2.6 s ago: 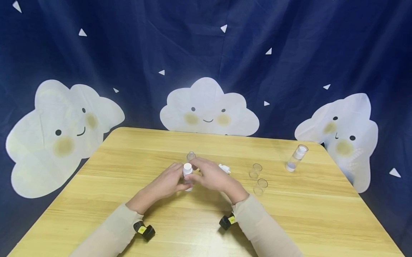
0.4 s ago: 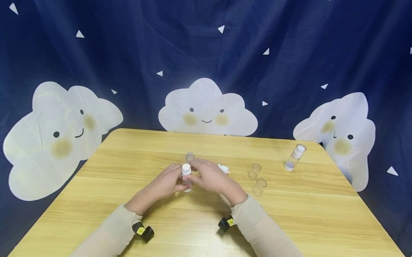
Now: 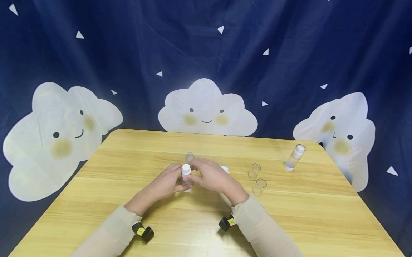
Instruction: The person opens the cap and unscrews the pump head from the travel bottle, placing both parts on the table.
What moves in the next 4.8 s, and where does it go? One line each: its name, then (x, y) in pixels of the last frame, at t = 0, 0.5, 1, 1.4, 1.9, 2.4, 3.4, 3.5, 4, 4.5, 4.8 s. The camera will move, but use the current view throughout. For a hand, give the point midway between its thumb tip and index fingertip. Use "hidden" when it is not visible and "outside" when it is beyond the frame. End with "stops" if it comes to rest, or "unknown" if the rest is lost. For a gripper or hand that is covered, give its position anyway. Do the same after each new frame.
right hand: (184, 175) (185, 174) (182, 168) (183, 169) (184, 176) (186, 173) (182, 167) (182, 166) (184, 175) stops

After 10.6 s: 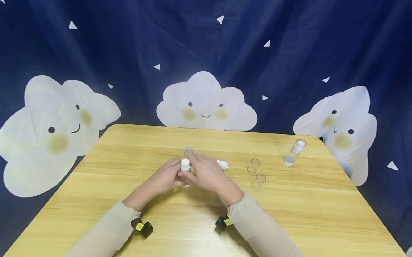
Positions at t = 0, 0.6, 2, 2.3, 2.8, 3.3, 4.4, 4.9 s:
white pump head: (185, 165) (186, 165) (195, 154) (202, 157) (211, 165) (217, 171) (223, 182) (221, 182)
right hand: (182, 162) (181, 168) (190, 161) (200, 164) (211, 172) (217, 175) (223, 187) (222, 187)

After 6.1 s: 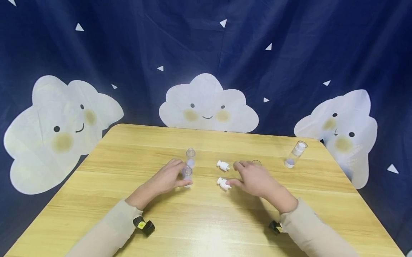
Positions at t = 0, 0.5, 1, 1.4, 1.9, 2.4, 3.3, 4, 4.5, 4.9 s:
clear travel bottle with pump and cap: (295, 154) (295, 154) (295, 154) (295, 154) (295, 154) (295, 154) (297, 154) (297, 155) (298, 159) (296, 163)
left hand: (189, 178) (188, 178) (189, 178) (189, 178) (189, 178) (188, 177) (191, 167) (213, 162) (229, 163) (245, 165)
right hand: (231, 178) (243, 170) (265, 161) (281, 161) (293, 161) (298, 162) (295, 157) (292, 160) (292, 164) (290, 170)

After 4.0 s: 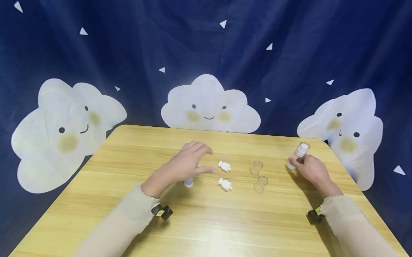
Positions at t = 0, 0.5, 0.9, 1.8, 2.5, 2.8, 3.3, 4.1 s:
clear travel bottle with pump and cap: (298, 156) (298, 159) (297, 164) (296, 171) (294, 174) (296, 176) (295, 178) (292, 188)
left hand: (213, 163) (229, 163) (244, 165) (274, 164) (291, 169) (295, 170) (299, 174) (295, 185)
right hand: (294, 161) (294, 165) (292, 171) (289, 177) (289, 181) (289, 181) (287, 184) (284, 195)

